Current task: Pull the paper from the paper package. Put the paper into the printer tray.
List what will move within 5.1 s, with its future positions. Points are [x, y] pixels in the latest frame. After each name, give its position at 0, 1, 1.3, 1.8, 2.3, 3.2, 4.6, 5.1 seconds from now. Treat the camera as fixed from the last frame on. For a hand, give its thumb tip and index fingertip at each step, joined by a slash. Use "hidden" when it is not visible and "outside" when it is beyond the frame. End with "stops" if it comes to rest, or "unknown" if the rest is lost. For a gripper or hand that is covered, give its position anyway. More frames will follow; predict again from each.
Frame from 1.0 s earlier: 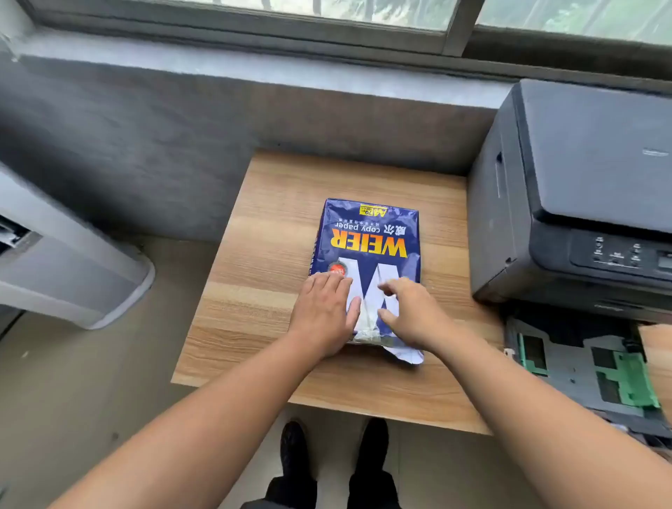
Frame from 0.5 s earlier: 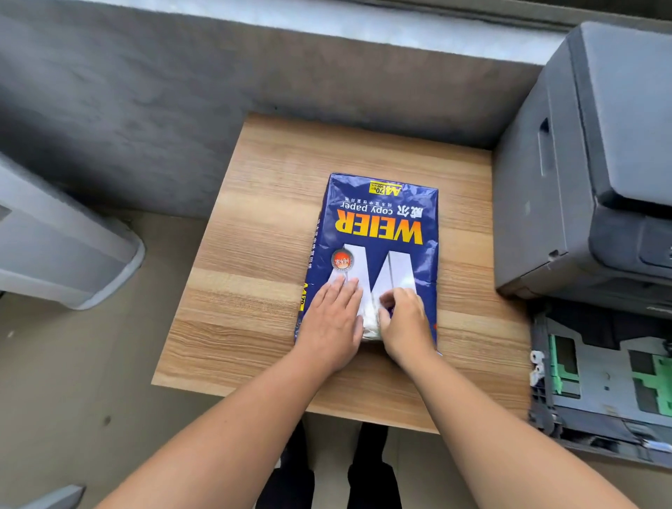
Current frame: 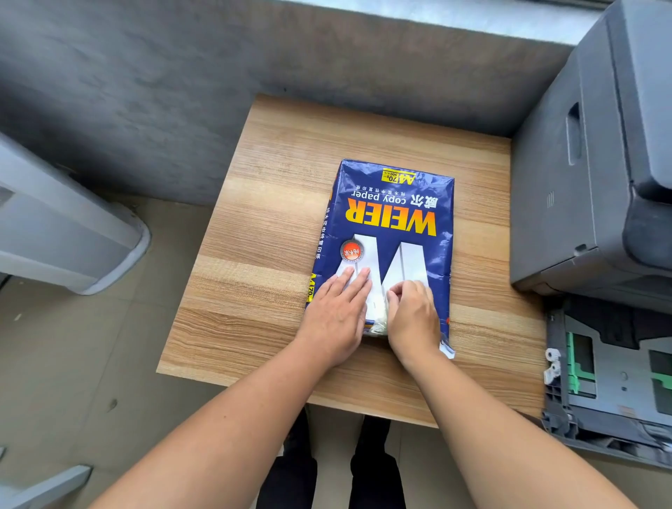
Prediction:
stack of white paper: hidden hidden hidden hidden hidden [390, 384] outside outside
left hand: [365, 305]/[368, 278] [381, 335]/[365, 283] [375, 359]/[361, 294] [376, 358]/[363, 291] [376, 359]/[362, 291] [341, 339]/[311, 315] outside [619, 395]/[586, 365]
right hand: [391, 292]/[394, 298] [373, 414]/[373, 419] [434, 353]/[436, 345] [428, 343]/[435, 335] [420, 333]/[426, 334] [418, 349]/[414, 349] outside outside

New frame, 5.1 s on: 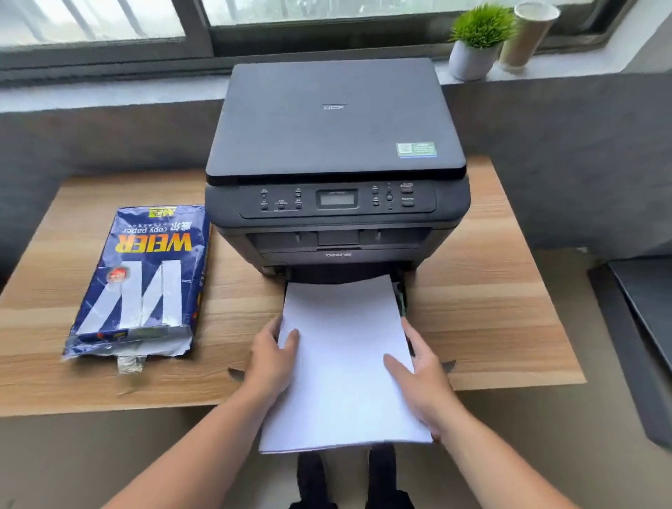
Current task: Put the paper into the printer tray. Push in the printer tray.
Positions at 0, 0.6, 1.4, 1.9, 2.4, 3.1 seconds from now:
stack of white paper: [343, 362] [342, 314] [334, 298] stops
printer paper tray: [343, 327] [343, 327] [343, 327] [345, 327] [345, 327] [344, 312]
left hand: [295, 333]/[285, 318] [292, 322]/[287, 312] [287, 325]/[285, 317] [301, 323]/[282, 308] [304, 319]/[288, 311] [317, 402]/[316, 369]
right hand: [389, 359]/[398, 319] [379, 312]/[395, 296] [382, 298]/[405, 283] [405, 325]/[406, 324] [400, 324]/[401, 324] [370, 390]/[372, 373]

